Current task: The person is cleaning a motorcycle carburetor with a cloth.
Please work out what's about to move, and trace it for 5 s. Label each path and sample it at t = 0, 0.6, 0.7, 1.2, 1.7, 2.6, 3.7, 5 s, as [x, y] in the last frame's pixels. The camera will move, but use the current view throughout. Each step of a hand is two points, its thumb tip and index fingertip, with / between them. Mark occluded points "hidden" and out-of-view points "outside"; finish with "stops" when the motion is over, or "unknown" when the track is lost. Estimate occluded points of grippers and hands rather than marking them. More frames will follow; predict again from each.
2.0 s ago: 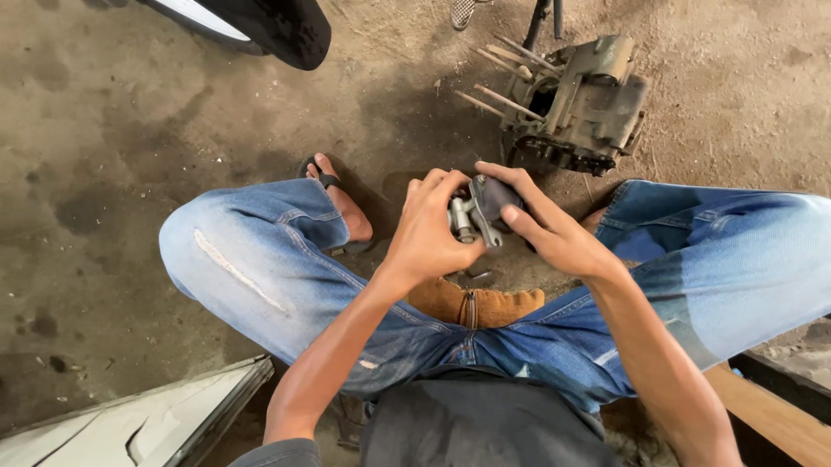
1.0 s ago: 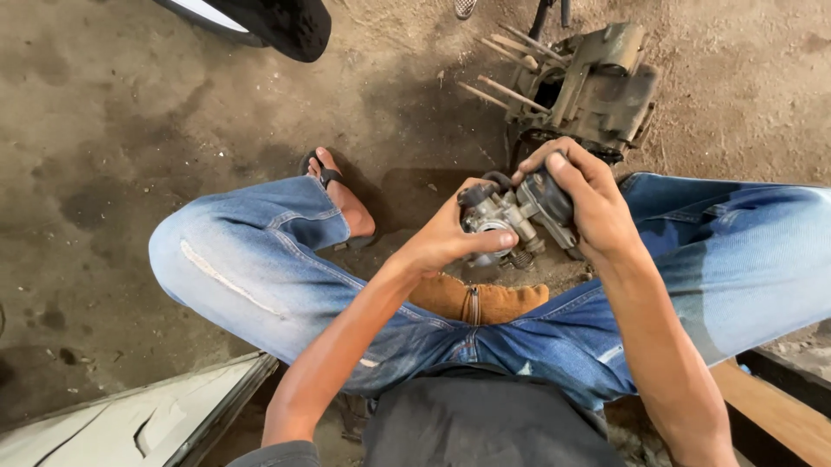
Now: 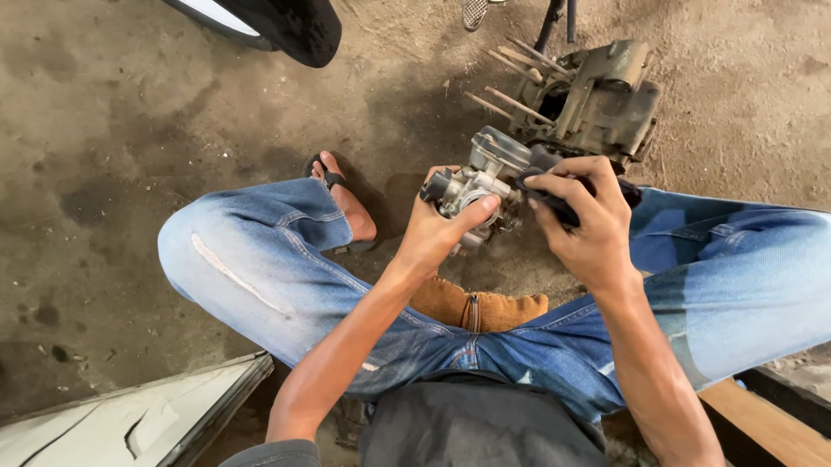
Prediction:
dark cleaning cloth: [558, 197] [550, 204] [557, 204] [540, 205] [550, 212] [559, 202] [551, 198] [546, 228]
left hand: [492, 202]/[474, 177] [496, 204]/[462, 167] [496, 203]/[460, 164] [494, 203]/[461, 164] [489, 203]/[464, 166] [510, 222]/[476, 172] [500, 219]/[463, 167] [503, 218]/[473, 163]
right hand: [536, 200]/[536, 180] [540, 195]/[535, 171] [549, 197]/[544, 173] [538, 194]/[530, 166] [554, 200]/[558, 174] [536, 186]/[558, 172] [527, 181]/[550, 169] [544, 185]/[574, 193]

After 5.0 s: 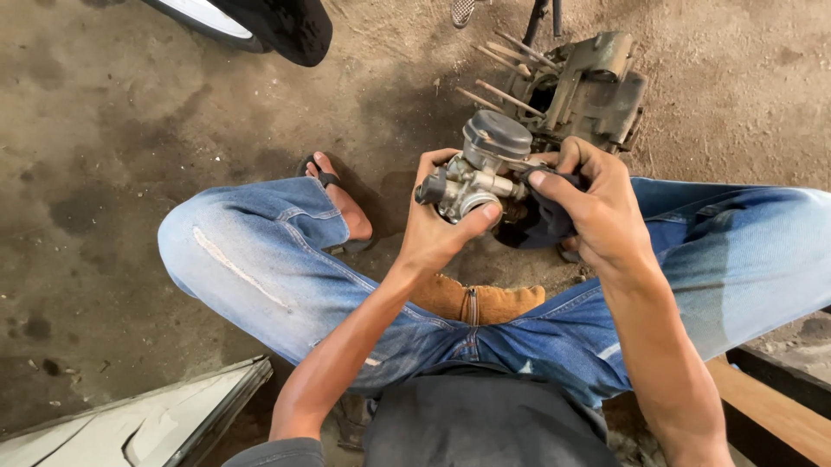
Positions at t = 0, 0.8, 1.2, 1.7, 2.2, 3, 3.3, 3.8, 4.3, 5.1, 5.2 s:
metal motorcycle carburetor: [478, 173] [477, 176] [478, 178] [482, 179] [488, 181] [471, 179] [477, 182] [476, 183] [482, 184] stops
dark cleaning cloth: [539, 218] [535, 227] [533, 227] [538, 224] [534, 222] [564, 207] [553, 187] [549, 196] [546, 203] [554, 192] [548, 209]
left hand: [496, 209]/[465, 157] [492, 214]/[461, 158] [495, 221]/[463, 157] [492, 218]/[469, 162] [510, 231]/[471, 160] [479, 204]/[461, 163] [485, 210]/[469, 166] [482, 204]/[466, 167] [469, 209]/[475, 166] [446, 185]/[488, 186] [454, 192]/[490, 188]
right hand: [535, 175]/[564, 182] [537, 179]/[534, 156] [533, 181]/[541, 170] [537, 186]/[550, 174] [526, 188]/[555, 176] [587, 190]/[612, 179] [540, 172]/[550, 159] [528, 185]/[553, 177] [566, 186]/[558, 168] [572, 175]/[573, 160] [541, 192]/[546, 165]

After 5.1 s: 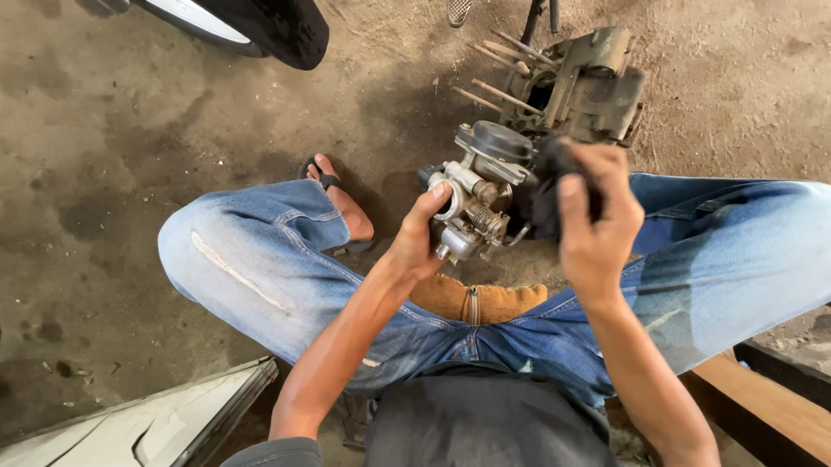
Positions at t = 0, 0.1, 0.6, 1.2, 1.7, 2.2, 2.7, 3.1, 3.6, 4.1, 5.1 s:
metal motorcycle carburetor: [478, 188] [479, 190] [479, 187] [477, 185] [484, 188] [483, 183] [479, 184] [487, 188] [486, 182] [489, 195] [489, 206]
dark cleaning cloth: [549, 191] [543, 208] [541, 228] [544, 222] [561, 200] [535, 235] [545, 225] [550, 222] [590, 192] [549, 208] [545, 210]
left hand: [443, 185]/[485, 185] [450, 193]/[487, 187] [474, 225]/[467, 164] [469, 219]/[470, 167] [475, 222]/[474, 168] [496, 225]/[470, 161] [492, 228]/[467, 163] [490, 225]/[475, 171] [495, 218]/[471, 166] [506, 234]/[477, 175] [511, 244]/[482, 185]
right hand: [567, 173]/[568, 158] [536, 191]/[540, 163] [571, 184]/[547, 178] [549, 191]/[564, 196] [580, 164]/[583, 160] [532, 192]/[541, 177] [529, 196]/[541, 177] [530, 201]/[550, 195] [644, 157]/[628, 163] [532, 200]/[537, 153] [538, 205]/[515, 174]

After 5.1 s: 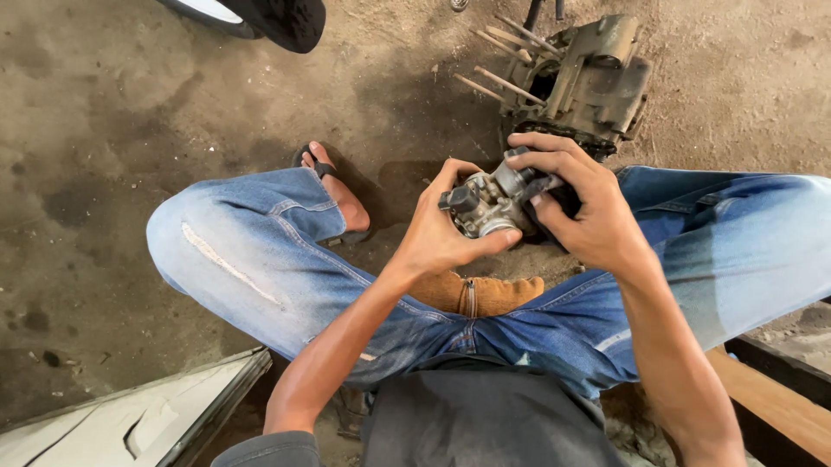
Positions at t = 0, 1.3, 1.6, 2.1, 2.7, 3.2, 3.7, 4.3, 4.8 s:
metal motorcycle carburetor: [491, 198] [493, 192] [493, 190] [491, 184] [488, 183] [488, 183] [489, 185] [484, 182] [479, 182]
dark cleaning cloth: [549, 204] [552, 186] [545, 177] [557, 177] [545, 183] [546, 179] [550, 184] [533, 178] [531, 182]
left hand: [513, 237]/[484, 176] [506, 230]/[479, 172] [509, 228]/[477, 168] [507, 220]/[474, 165] [502, 217]/[473, 169] [504, 218]/[473, 167] [504, 219]/[473, 170] [503, 216]/[468, 169] [501, 219]/[460, 168]
right hand: [541, 198]/[519, 165] [552, 187]/[500, 136] [543, 167]/[505, 141] [558, 138]/[521, 114] [543, 179]/[520, 118] [536, 188]/[513, 119] [545, 180]/[517, 123] [523, 190]/[497, 123] [518, 187]/[495, 123]

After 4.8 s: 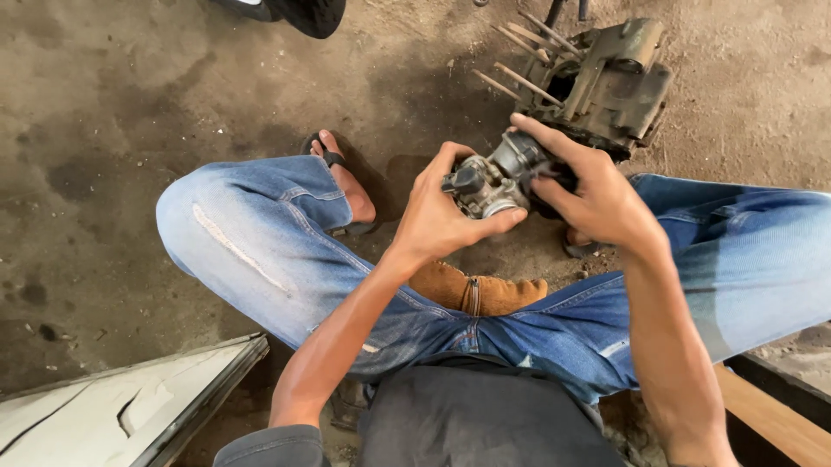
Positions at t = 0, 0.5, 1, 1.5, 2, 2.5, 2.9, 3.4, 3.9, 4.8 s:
metal motorcycle carburetor: [497, 178] [496, 182] [495, 180] [496, 180] [501, 177] [507, 190] [503, 165] [497, 162] [499, 160] [501, 168]
dark cleaning cloth: [551, 180] [541, 171] [540, 166] [541, 174] [541, 176] [564, 186] [557, 169] [551, 163] [542, 169] [556, 203]
left hand: [518, 216]/[478, 162] [523, 216]/[479, 164] [522, 215]/[482, 166] [518, 217]/[486, 165] [518, 237]/[483, 144] [486, 178]/[512, 168] [496, 181]/[488, 155] [492, 174]/[472, 151] [493, 174]/[469, 148] [480, 165]/[474, 161]
right hand: [537, 185]/[518, 118] [534, 169]/[521, 132] [527, 165]/[519, 132] [525, 179]/[523, 125] [525, 184]/[533, 121] [536, 207]/[540, 123] [542, 164]/[544, 101] [533, 154]/[535, 114] [522, 169]/[528, 102] [557, 192]/[545, 100]

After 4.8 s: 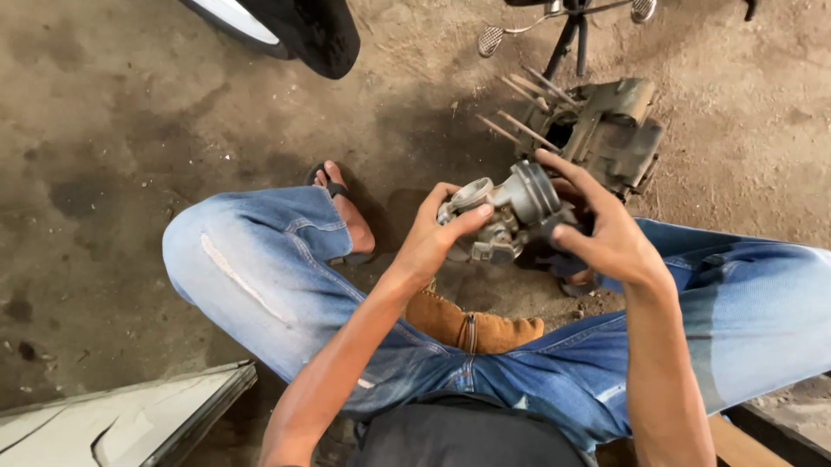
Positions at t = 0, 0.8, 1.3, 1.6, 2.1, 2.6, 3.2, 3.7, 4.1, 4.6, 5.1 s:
dark cleaning cloth: [552, 248] [542, 220] [560, 236] [558, 237] [548, 224] [550, 226] [549, 230] [544, 230] [549, 227] [555, 235] [568, 237]
left hand: [482, 208]/[476, 203] [500, 221]/[469, 187] [492, 216]/[467, 187] [490, 215]/[467, 187] [503, 223]/[465, 180] [508, 238]/[467, 174] [516, 267]/[478, 169] [505, 251]/[478, 163] [510, 255]/[465, 150] [508, 247]/[501, 187] [494, 231]/[492, 187]
right hand: [553, 237]/[544, 154] [538, 205]/[534, 162] [583, 210]/[549, 154] [554, 211]/[541, 157] [543, 198]/[538, 168] [528, 221]/[540, 158] [542, 214]/[547, 165] [528, 227]/[540, 162] [532, 222]/[540, 162] [541, 218]/[547, 160] [568, 206]/[555, 161]

